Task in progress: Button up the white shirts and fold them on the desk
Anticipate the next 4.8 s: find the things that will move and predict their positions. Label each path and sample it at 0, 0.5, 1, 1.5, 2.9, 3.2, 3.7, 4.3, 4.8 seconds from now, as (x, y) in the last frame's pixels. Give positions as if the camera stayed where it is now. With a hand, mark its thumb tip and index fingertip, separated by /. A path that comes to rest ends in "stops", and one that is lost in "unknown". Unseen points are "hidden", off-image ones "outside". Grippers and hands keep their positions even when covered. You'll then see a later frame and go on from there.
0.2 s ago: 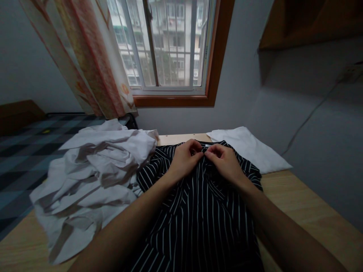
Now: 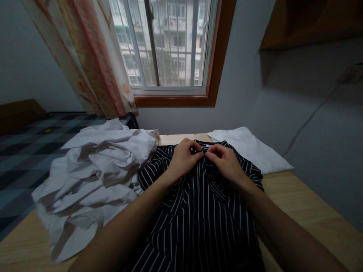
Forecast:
black striped shirt: (202, 204) (202, 204) (203, 205) (203, 204) (197, 200) stops
left hand: (201, 154)/(201, 152) (204, 154)/(202, 153) (205, 154)/(207, 154) (195, 148)/(195, 146) (202, 149)/(197, 149) (203, 150)/(199, 152) (205, 154)/(202, 153) (206, 154)/(202, 154) (205, 154)/(206, 151)
right hand: (206, 154)/(207, 156) (206, 154)/(207, 156) (206, 154)/(205, 156) (219, 140)/(219, 145) (202, 163)/(200, 163) (207, 154)/(204, 152) (205, 154)/(204, 156) stops

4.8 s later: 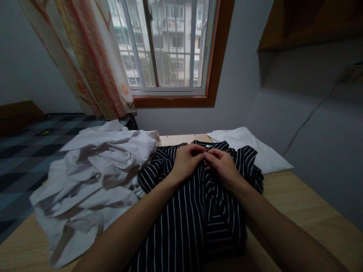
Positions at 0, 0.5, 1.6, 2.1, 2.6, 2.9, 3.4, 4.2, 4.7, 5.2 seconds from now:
black striped shirt: (199, 201) (199, 202) (199, 199) (198, 199) (198, 199) (198, 199) (198, 198) (199, 189) stops
left hand: (206, 155)/(206, 152) (204, 153)/(198, 150) (203, 165)/(194, 159) (199, 160)/(194, 156) (200, 159)/(194, 157) (202, 160)/(195, 158) (204, 158)/(206, 157) (176, 135)/(173, 132) stops
right hand: (204, 153)/(205, 156) (204, 155)/(206, 152) (219, 147)/(219, 141) (202, 159)/(200, 158) (202, 158)/(201, 159) (203, 157)/(202, 160) (204, 153)/(202, 155) (217, 144)/(219, 142) (200, 172)/(200, 174) (205, 156)/(206, 157)

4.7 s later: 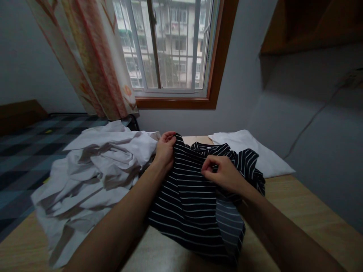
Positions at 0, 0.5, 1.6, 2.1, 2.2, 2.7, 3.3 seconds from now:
left hand: (179, 138)/(175, 134) (179, 138)/(176, 134) (191, 158)/(190, 156) (194, 160)/(196, 152) (198, 157)/(199, 153) (203, 151)/(199, 154) (205, 154)/(204, 156)
right hand: (202, 174)/(202, 177) (207, 158)/(208, 159) (215, 151)/(218, 152) (203, 159)/(202, 157) (205, 159)/(201, 157) (205, 156)/(205, 156) (205, 155)/(207, 158)

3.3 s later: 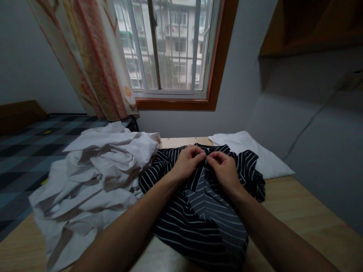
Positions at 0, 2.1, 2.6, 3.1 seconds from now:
white collared shirt: (260, 153) (260, 153) (260, 153) (249, 157)
right hand: (205, 157)/(207, 160) (193, 184)/(191, 168) (192, 183)/(189, 166) (245, 157)/(252, 154)

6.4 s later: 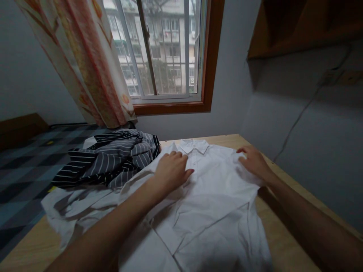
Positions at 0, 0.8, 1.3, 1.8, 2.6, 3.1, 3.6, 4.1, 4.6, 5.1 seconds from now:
white collared shirt: (197, 200) (199, 193) stops
left hand: (192, 170)/(185, 163) (194, 156)/(193, 153) (192, 154)/(189, 156) (194, 156)/(191, 156) (193, 154)/(195, 156) (193, 158)/(192, 158) (193, 159)/(193, 156) (193, 156)/(193, 158) (197, 161)/(196, 159) (195, 158)/(194, 161)
right hand: (241, 157)/(237, 153) (196, 153)/(195, 153) (204, 154)/(203, 145) (194, 155)/(194, 155) (196, 154)/(196, 155) (192, 156)/(193, 158) (194, 155)/(195, 158) (196, 153)/(196, 157) (206, 144)/(206, 147) (197, 158)/(196, 158)

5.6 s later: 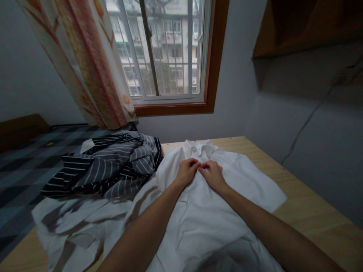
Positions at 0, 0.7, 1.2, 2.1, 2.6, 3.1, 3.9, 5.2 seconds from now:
white collared shirt: (204, 204) (205, 206) (204, 206) (205, 207) (206, 206) (210, 215) (203, 205) (209, 205)
left hand: (200, 164)/(200, 167) (199, 166)/(200, 169) (197, 169)/(200, 166) (191, 161)/(194, 160) (203, 177)/(202, 173) (197, 171)/(195, 172) (201, 186)/(196, 193) (210, 173)/(204, 175)
right hand: (200, 168)/(200, 168) (202, 167)/(202, 168) (202, 168)/(200, 169) (213, 155)/(212, 158) (206, 174)/(204, 164) (261, 192)/(269, 197) (203, 180)/(202, 182) (208, 171)/(207, 173)

